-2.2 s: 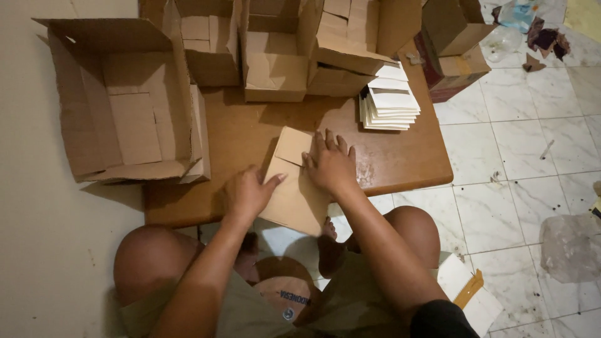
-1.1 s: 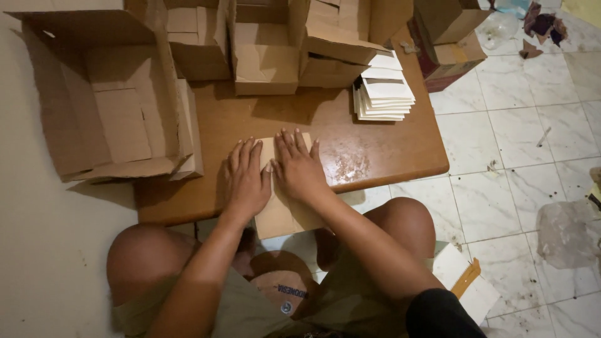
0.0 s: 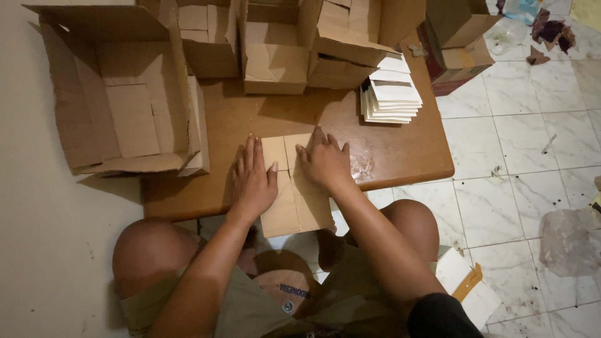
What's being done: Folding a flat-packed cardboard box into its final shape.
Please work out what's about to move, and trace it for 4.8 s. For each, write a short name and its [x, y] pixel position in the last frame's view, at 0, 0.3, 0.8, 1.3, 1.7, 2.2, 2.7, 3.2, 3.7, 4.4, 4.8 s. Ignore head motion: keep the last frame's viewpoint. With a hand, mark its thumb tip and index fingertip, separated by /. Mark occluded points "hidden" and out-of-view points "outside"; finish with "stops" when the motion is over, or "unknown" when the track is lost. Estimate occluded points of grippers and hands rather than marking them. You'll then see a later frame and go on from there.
small closed brown cardboard box: [293, 184] [293, 184] [292, 184] [292, 185] [292, 184] [292, 184] [293, 184] [292, 184] [293, 184] [291, 185] [292, 165]
left hand: [274, 165]/[259, 139] [274, 165]/[259, 139] [275, 165]/[258, 139] [275, 166]/[266, 142] [274, 166]/[265, 141] [275, 167]/[265, 141] [274, 167]/[264, 141] [275, 167]/[258, 140] [273, 170]/[261, 140] [274, 166]/[259, 141] [277, 162]/[246, 143]
right hand: [300, 149]/[317, 130] [298, 150]/[320, 130] [298, 157]/[319, 135] [298, 151]/[318, 133] [297, 157]/[319, 135] [299, 146]/[316, 134] [297, 151]/[316, 127] [297, 150]/[316, 132] [276, 163]/[285, 138] [293, 192]/[315, 138] [309, 159]/[324, 128]

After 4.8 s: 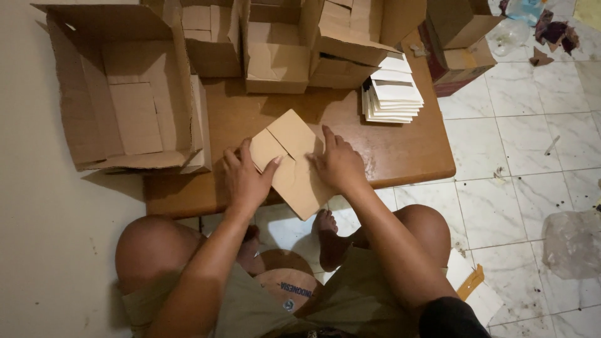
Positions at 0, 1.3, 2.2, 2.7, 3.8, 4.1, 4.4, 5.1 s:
small closed brown cardboard box: [293, 164] [288, 164] [286, 165] [287, 164] [288, 164] [289, 163] [286, 163] [281, 164]
left hand: [278, 161]/[248, 142] [277, 168]/[270, 141] [265, 159]/[250, 136] [264, 160]/[252, 137] [267, 158]/[257, 135] [270, 156]/[259, 133] [266, 156]/[256, 135] [263, 161]/[253, 137]
right hand: [310, 158]/[325, 127] [282, 168]/[291, 140] [316, 146]/[330, 123] [319, 148]/[330, 129] [319, 151]/[330, 130] [319, 151]/[329, 130] [317, 152]/[327, 131] [304, 153]/[317, 126]

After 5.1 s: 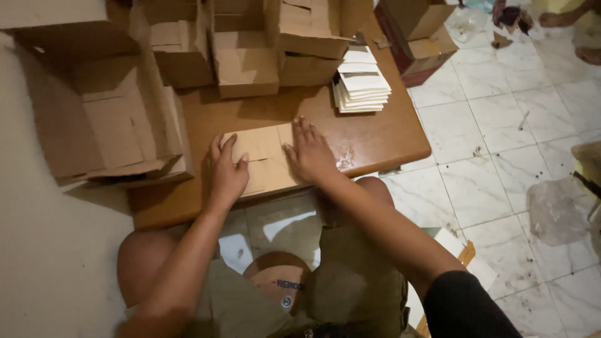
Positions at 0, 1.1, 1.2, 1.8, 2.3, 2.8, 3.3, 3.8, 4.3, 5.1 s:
small closed brown cardboard box: [263, 161] [269, 161] [271, 161] [272, 163] [274, 163] [273, 162] [272, 159] [280, 167] [283, 177] [278, 175]
left hand: [245, 158]/[234, 136] [255, 159]/[249, 136] [255, 160]/[248, 138] [256, 161]/[248, 140] [256, 163]/[248, 140] [256, 159]/[243, 137] [255, 158]/[238, 137] [271, 170]/[245, 153] [265, 163]/[242, 143] [255, 154]/[242, 131]
right hand: [284, 148]/[295, 121] [278, 149]/[275, 126] [273, 149]/[271, 129] [257, 159]/[257, 136] [266, 147]/[265, 129] [280, 136]/[285, 119] [298, 138]/[311, 125] [296, 133]/[311, 122] [279, 145]/[287, 118] [275, 147]/[289, 124]

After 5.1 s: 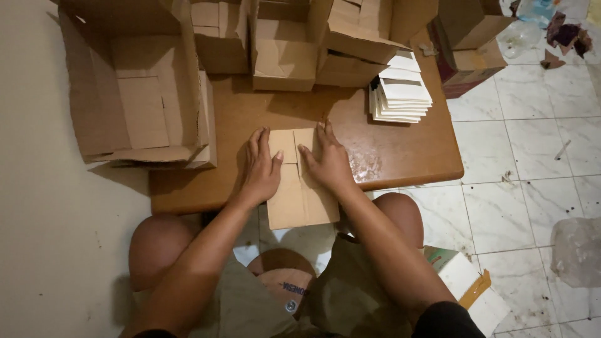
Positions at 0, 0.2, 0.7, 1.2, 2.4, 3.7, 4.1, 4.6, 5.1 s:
small closed brown cardboard box: [300, 177] [299, 178] [300, 176] [299, 177] [291, 168] [313, 151] [309, 151] [303, 154] [303, 155]
left hand: [279, 153]/[268, 128] [277, 152]/[268, 130] [276, 152]/[266, 130] [275, 151]/[266, 128] [269, 151]/[260, 130] [296, 171]/[275, 154] [300, 169]/[289, 137] [312, 200]/[295, 142] [316, 197]/[292, 142]
right hand: [300, 148]/[317, 124] [306, 146]/[316, 125] [322, 142]/[323, 130] [320, 141]/[323, 132] [291, 180]/[304, 130] [319, 149]/[336, 124] [316, 151]/[334, 125] [311, 157]/[323, 127] [310, 156]/[322, 127]

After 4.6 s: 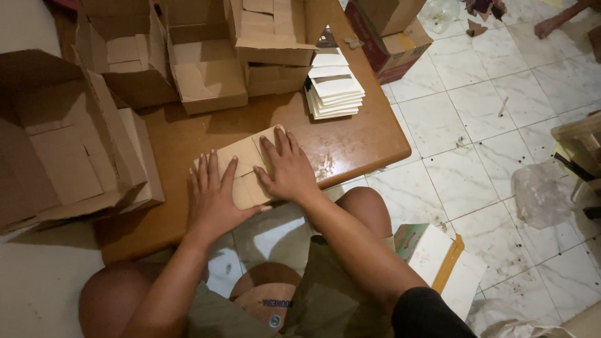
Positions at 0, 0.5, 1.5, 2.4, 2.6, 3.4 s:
right hand: [256, 170]/[262, 139] [256, 170]/[262, 138] [255, 169]/[261, 138] [244, 181]/[244, 148] [244, 179]/[244, 148] [260, 156]/[272, 128]

